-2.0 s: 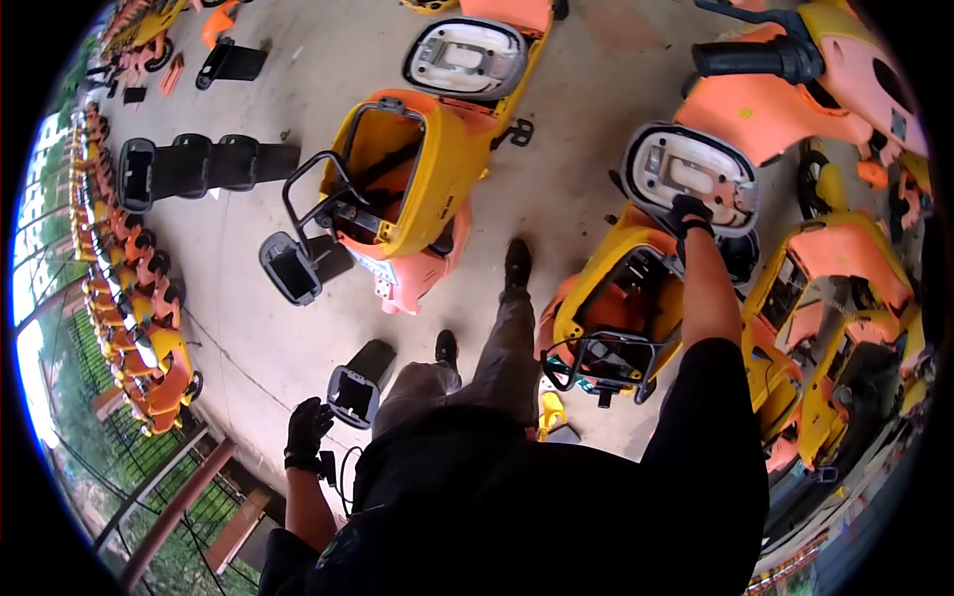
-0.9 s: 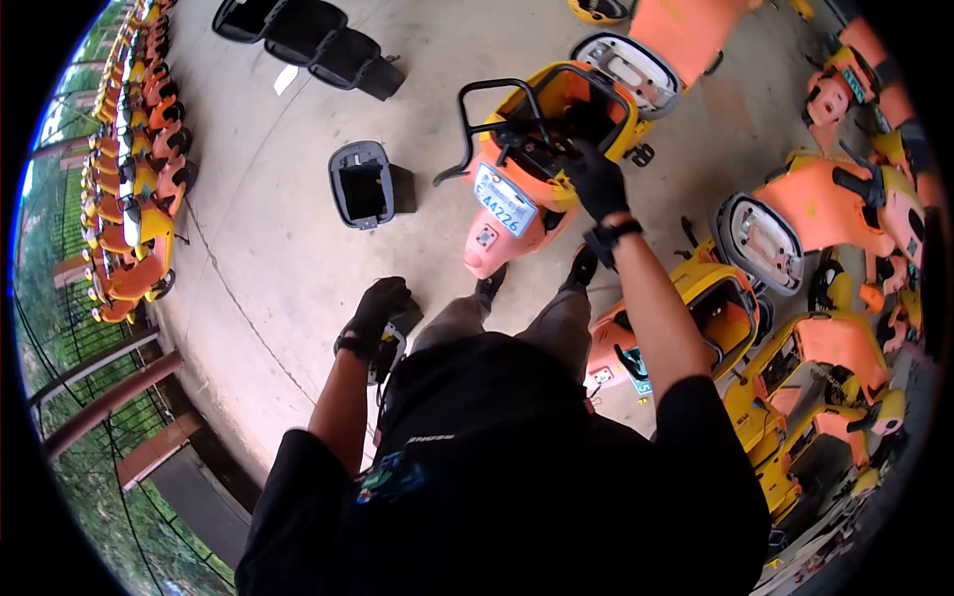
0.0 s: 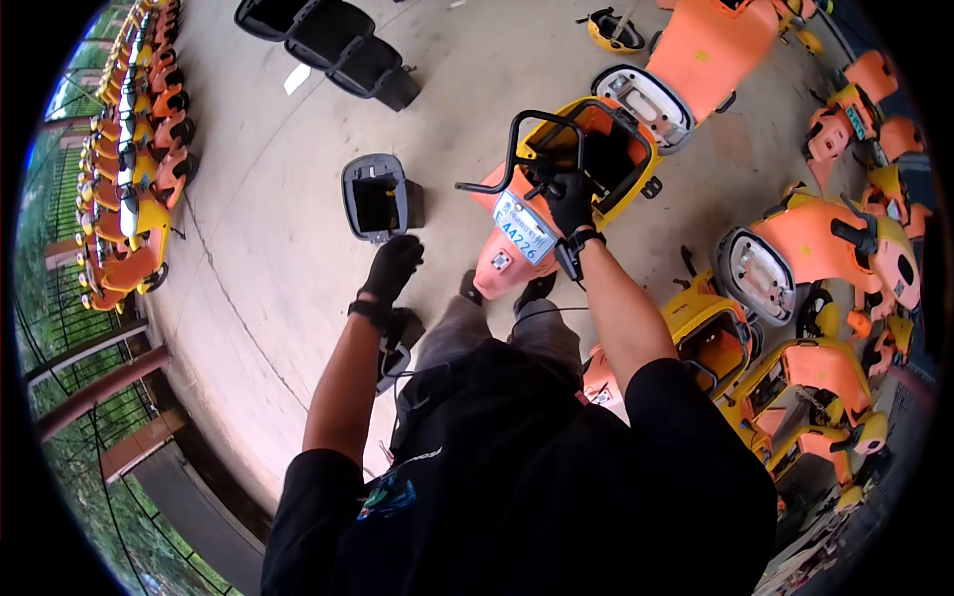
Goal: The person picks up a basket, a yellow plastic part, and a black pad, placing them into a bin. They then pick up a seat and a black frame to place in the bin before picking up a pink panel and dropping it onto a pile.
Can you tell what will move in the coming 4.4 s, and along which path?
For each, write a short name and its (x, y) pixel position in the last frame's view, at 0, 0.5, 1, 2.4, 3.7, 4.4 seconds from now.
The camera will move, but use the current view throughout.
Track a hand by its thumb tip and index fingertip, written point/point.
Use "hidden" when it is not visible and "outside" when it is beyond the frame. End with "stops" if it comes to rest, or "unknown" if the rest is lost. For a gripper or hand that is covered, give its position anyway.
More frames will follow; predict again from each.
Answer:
black tubular metal frame: (540, 152) (537, 153) (543, 166) (539, 187) (611, 180) (612, 222)
left hand: (420, 244)/(421, 242) (494, 137)/(488, 127) (563, 126)/(560, 133) (542, 168)/(544, 158) (588, 161)/(569, 141) (595, 232)/(603, 216)
right hand: (548, 187)/(557, 177) (533, 186)/(548, 173) (546, 189)/(549, 185) (522, 213)/(520, 213) (528, 412)/(516, 413) (444, 424)/(444, 425)

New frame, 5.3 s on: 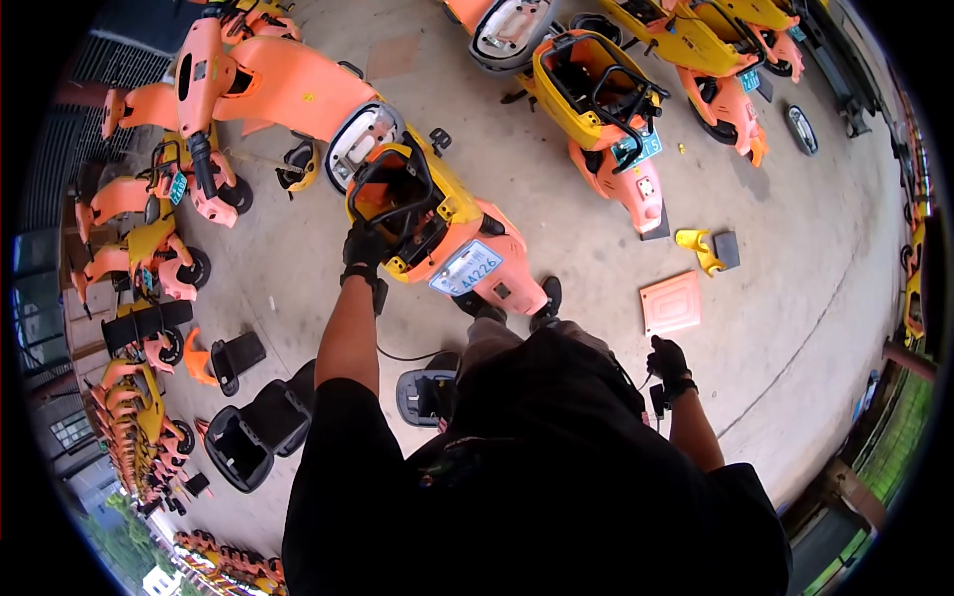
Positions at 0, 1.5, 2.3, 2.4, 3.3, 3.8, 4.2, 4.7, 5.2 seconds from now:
black tubular metal frame: (400, 194) (585, 275) (621, 108) (612, 95) (615, 61) (606, 68) (604, 78) (698, 66) (679, 78)
black tubular metal frame: (623, 101) (623, 101) (623, 101) (623, 101) (623, 101) (623, 101) (640, 100) (708, 68) (658, 91)
left hand: (376, 225)/(369, 220) (590, 224)/(603, 225) (623, 85)/(620, 98) (619, 72)/(616, 83) (628, 61)/(623, 64) (648, 88)/(638, 74) (641, 109)/(644, 103) (713, 88)/(715, 76) (679, 68)/(677, 69)
right hand: (653, 332)/(655, 343) (674, 399)/(671, 396) (740, 245)/(737, 237) (724, 214)/(721, 207) (659, 123)/(660, 135) (664, 134)/(657, 136) (665, 143)/(661, 147) (694, 129)/(685, 138) (666, 137)/(660, 131)

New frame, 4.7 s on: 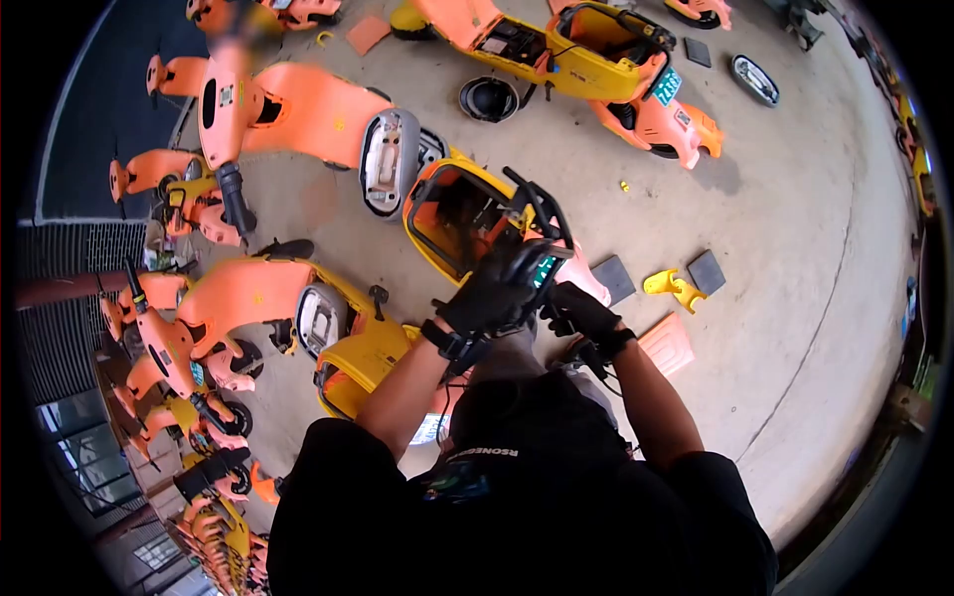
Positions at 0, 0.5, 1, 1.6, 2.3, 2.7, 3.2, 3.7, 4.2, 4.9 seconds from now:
black tubular metal frame: (510, 253) (494, 270) (466, 211) (505, 209) (517, 241) (507, 244) (518, 245) (507, 255) (550, 300) (708, 325)
black tubular metal frame: (534, 231) (502, 259) (492, 191) (516, 205) (543, 257) (525, 245) (534, 246) (522, 260) (563, 312) (719, 337)
left hand: (532, 282)/(543, 244) (492, 260)/(495, 253) (504, 220)/(495, 204) (514, 237)/(512, 231) (524, 273)/(525, 257) (534, 274)/(539, 254) (546, 273)/(548, 255) (534, 272)/(541, 256) (578, 298)/(571, 296) (740, 336)/(734, 330)
right hand: (556, 290)/(550, 302) (537, 295)/(529, 289) (496, 260)/(495, 255) (513, 248)/(507, 266) (536, 321)/(532, 324) (542, 324)/(536, 327) (671, 503)/(666, 493) (599, 541)/(593, 535) (566, 508)/(561, 508) (579, 504)/(580, 505)

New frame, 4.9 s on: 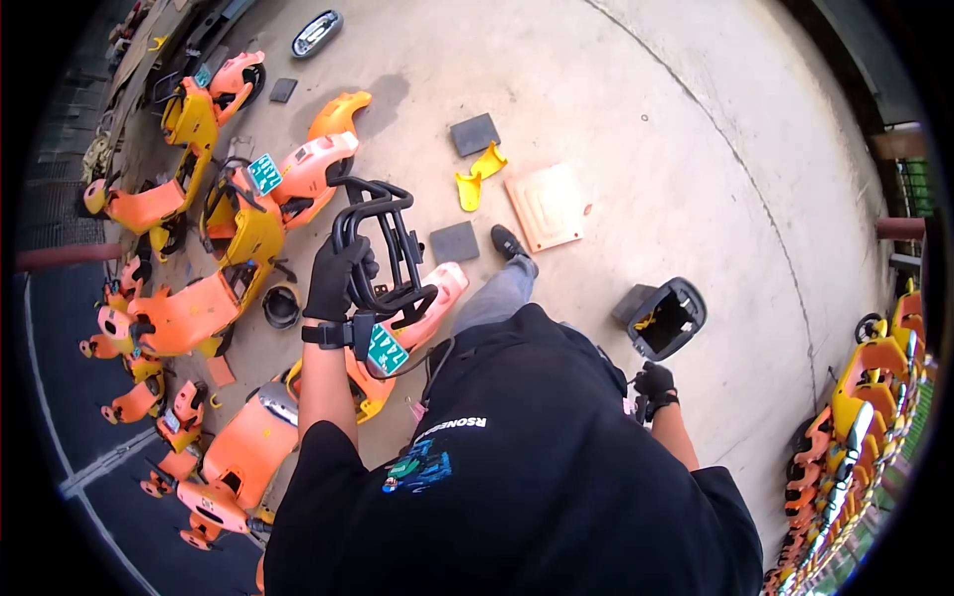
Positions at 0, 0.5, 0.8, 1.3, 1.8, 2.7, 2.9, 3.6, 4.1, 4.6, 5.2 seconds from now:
black tubular metal frame: (377, 250) (377, 167) (375, 151) (398, 100) (423, 73) (427, 85) stops
black tubular metal frame: (385, 243) (380, 158) (375, 142) (397, 93) (423, 68) (425, 81) stops
square black pad: (453, 243) (453, 243) (453, 243) (453, 243) (453, 243) (453, 243) (453, 243) (457, 251) (435, 207) (399, 166) (347, 254)
square black pad: (474, 136) (474, 136) (474, 136) (474, 136) (474, 136) (474, 136) (474, 137) (475, 142) (426, 131) (383, 159) (335, 254)
left hand: (362, 236)/(361, 238) (374, 163)/(373, 163) (373, 143)/(373, 143) (402, 93)/(401, 95) (425, 73)/(421, 74) (439, 133)/(440, 138) (467, 182)/(468, 187) (460, 249)/(463, 277) (438, 221)/(441, 226) (387, 198)/(388, 187) (355, 281)/(350, 286)
right hand: (634, 375)/(636, 374) (670, 255)/(672, 249) (646, 147)/(650, 149) outside/(531, 4) (585, 28)/(591, 34) (534, 25)/(537, 30) (478, 50)/(479, 52) (475, 138)/(469, 125) (430, 114)/(428, 115) (393, 145)/(390, 147) (336, 215)/(335, 229)

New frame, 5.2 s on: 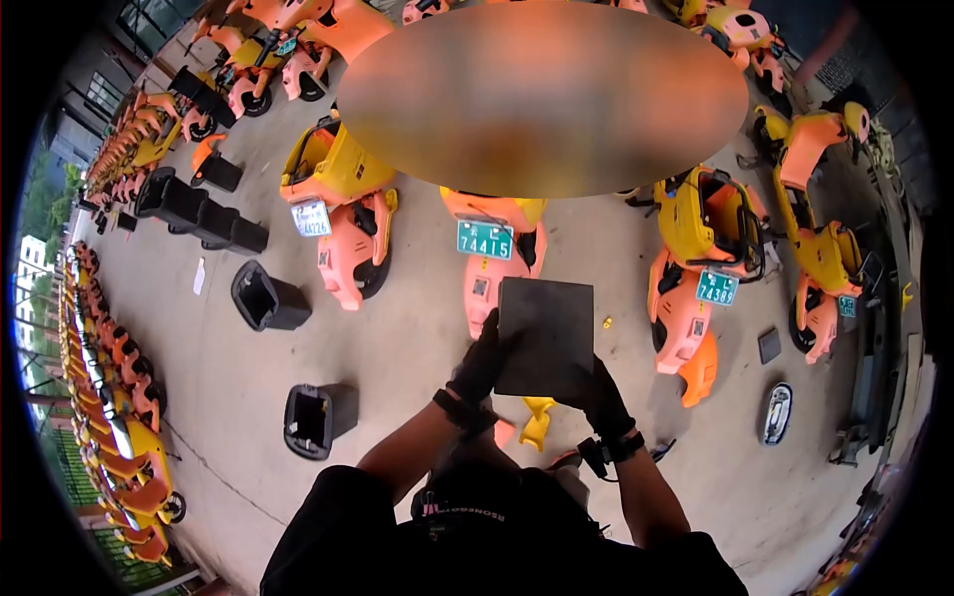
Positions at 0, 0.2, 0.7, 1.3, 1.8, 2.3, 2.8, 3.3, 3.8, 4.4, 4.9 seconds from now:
square black pad: (544, 338) (512, 280) (483, 177) (500, 143) (507, 149) (551, 119) (547, 85) (524, 83) (526, 82) (532, 98) (532, 102)
square black pad: (549, 340) (514, 278) (484, 174) (499, 139) (511, 150) (552, 124) (549, 89) (526, 86) (528, 85) (533, 102) (532, 105)
left hand: (514, 326)/(522, 311) (480, 279)/(498, 279) (467, 184)/(477, 183) (492, 148)/(499, 148) (511, 167)/(512, 161) (541, 124)/(553, 134) (545, 83)/(554, 95) (524, 83)/(530, 90) (531, 88)/(510, 95) (517, 100)/(510, 105) (608, 146)/(601, 148)
right hand: (578, 368)/(577, 347) (553, 300)/(556, 288) (581, 302)/(583, 299) (591, 391)/(595, 399) (647, 358)/(650, 363) (714, 321)/(712, 327) (714, 326)/(717, 335) (732, 270)/(736, 275) (731, 262)/(729, 272) (711, 260)/(707, 272) (628, 351)/(614, 351)

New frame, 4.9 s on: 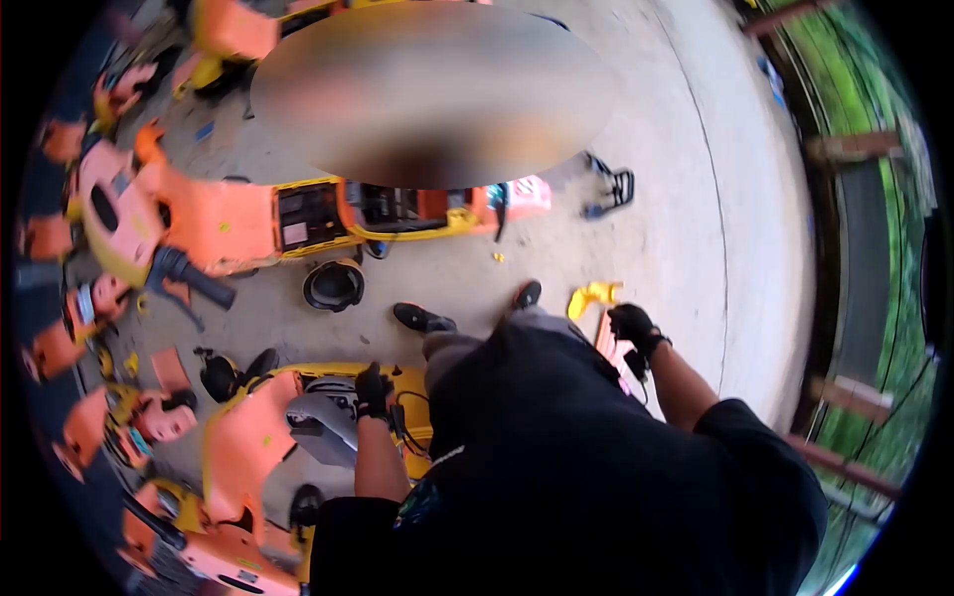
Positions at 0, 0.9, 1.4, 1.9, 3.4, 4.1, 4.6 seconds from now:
black tubular metal frame: (444, 178) (444, 178) (429, 174) (465, 183) (412, 175) (419, 171) (426, 177)
left hand: (374, 360)/(379, 366) (549, 221)/(546, 231) (479, 157)/(481, 166) (518, 195)/(519, 199) (429, 195)/(437, 200) (385, 199)/(385, 194) (406, 158)/(400, 152)
right hand: (609, 307)/(610, 319) (664, 346)/(658, 350) (730, 292)/(736, 297) (725, 217)/(732, 222) (460, 179)/(439, 183) (460, 174)/(455, 175) (460, 165)/(460, 166)

